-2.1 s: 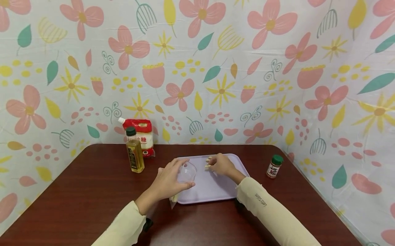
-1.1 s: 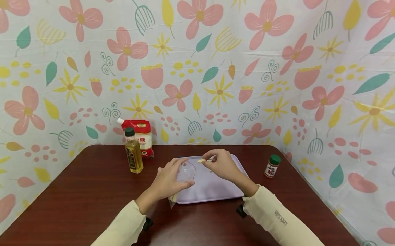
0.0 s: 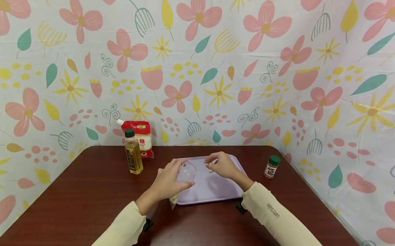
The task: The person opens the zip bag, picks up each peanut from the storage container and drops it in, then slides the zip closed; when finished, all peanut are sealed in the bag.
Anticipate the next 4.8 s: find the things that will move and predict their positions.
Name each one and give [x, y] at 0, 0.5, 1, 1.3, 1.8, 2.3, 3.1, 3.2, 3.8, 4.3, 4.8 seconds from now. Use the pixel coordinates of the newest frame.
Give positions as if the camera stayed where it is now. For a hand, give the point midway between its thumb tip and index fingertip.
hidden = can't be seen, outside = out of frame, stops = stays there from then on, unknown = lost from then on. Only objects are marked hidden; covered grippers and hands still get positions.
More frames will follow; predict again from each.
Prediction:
peanut in shell: [211, 171] [211, 171] [210, 171] [210, 171] [205, 164] [194, 163] hidden hidden hidden hidden hidden
right hand: [212, 164] [217, 168] [217, 171] [216, 170] [210, 165] [199, 165] [203, 164] [206, 162] [225, 165] [230, 169] [228, 171]

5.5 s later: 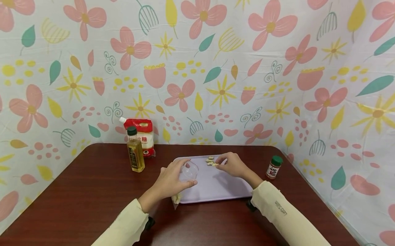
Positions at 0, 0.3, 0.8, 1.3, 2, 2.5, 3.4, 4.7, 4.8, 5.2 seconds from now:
peanut in shell: [215, 165] [208, 162] [194, 166] hidden hidden hidden hidden hidden hidden hidden
peanut in shell: [210, 164] [210, 164] [210, 164] [210, 164] [210, 164] [210, 164] [208, 161] [203, 158] [200, 159] [193, 167]
right hand: [222, 166] [215, 164] [202, 166] [203, 163] [215, 162] [217, 163] [215, 163] [209, 160] [208, 160] [200, 163]

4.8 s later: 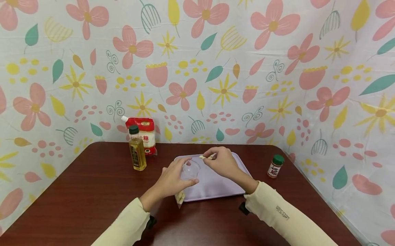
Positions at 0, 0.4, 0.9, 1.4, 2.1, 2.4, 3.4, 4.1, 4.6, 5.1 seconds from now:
peanut in shell: [202, 157] [195, 166] hidden hidden hidden hidden hidden hidden hidden hidden
right hand: [209, 159] [202, 162] [210, 151] [217, 153] [220, 159] [219, 160] [216, 157] [206, 160] [211, 152] [216, 152]

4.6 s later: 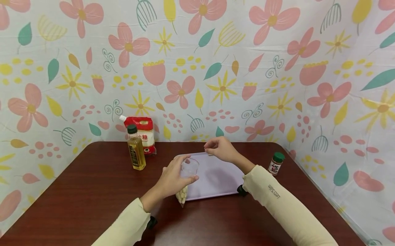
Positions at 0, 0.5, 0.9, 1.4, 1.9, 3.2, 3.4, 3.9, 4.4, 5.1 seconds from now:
peanut in shell: [210, 154] [210, 154] [210, 154] [211, 154] [211, 154] [213, 153] [211, 153] [207, 155] [198, 163] hidden
right hand: [211, 150] [216, 150] [218, 153] [220, 154] [218, 156] [220, 155] [218, 155] [213, 157] [205, 164] [206, 167]

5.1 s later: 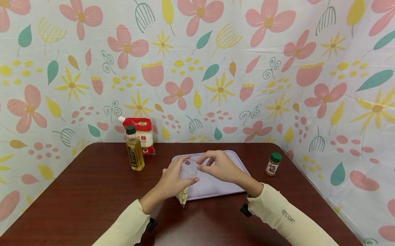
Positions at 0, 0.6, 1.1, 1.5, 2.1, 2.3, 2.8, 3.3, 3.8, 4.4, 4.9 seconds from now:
clear zip bag: [186, 178] [187, 179] [188, 178] [191, 177] [191, 182] [191, 182] [192, 181] [189, 182] [190, 182] [192, 182] [194, 183]
left hand: [201, 167] [201, 165] [198, 165] [194, 167] [190, 167] [191, 168] [191, 166] [192, 167] [192, 167] [194, 167] [196, 171]
right hand: [203, 167] [199, 178] [205, 171] [208, 171] [211, 169] [213, 169] [210, 164] [195, 169] [195, 169] [195, 169] [196, 172]

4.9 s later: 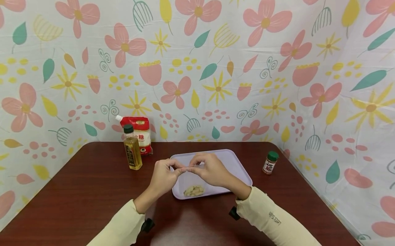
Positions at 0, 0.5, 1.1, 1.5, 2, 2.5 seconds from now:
clear zip bag: [192, 182] [190, 181] [189, 180] [182, 178] [156, 184] [152, 179]
left hand: [194, 169] [191, 169] [189, 168] [180, 166] [154, 169] [152, 157]
right hand: [194, 171] [201, 168] [207, 166] [201, 164] [177, 169] [176, 157]

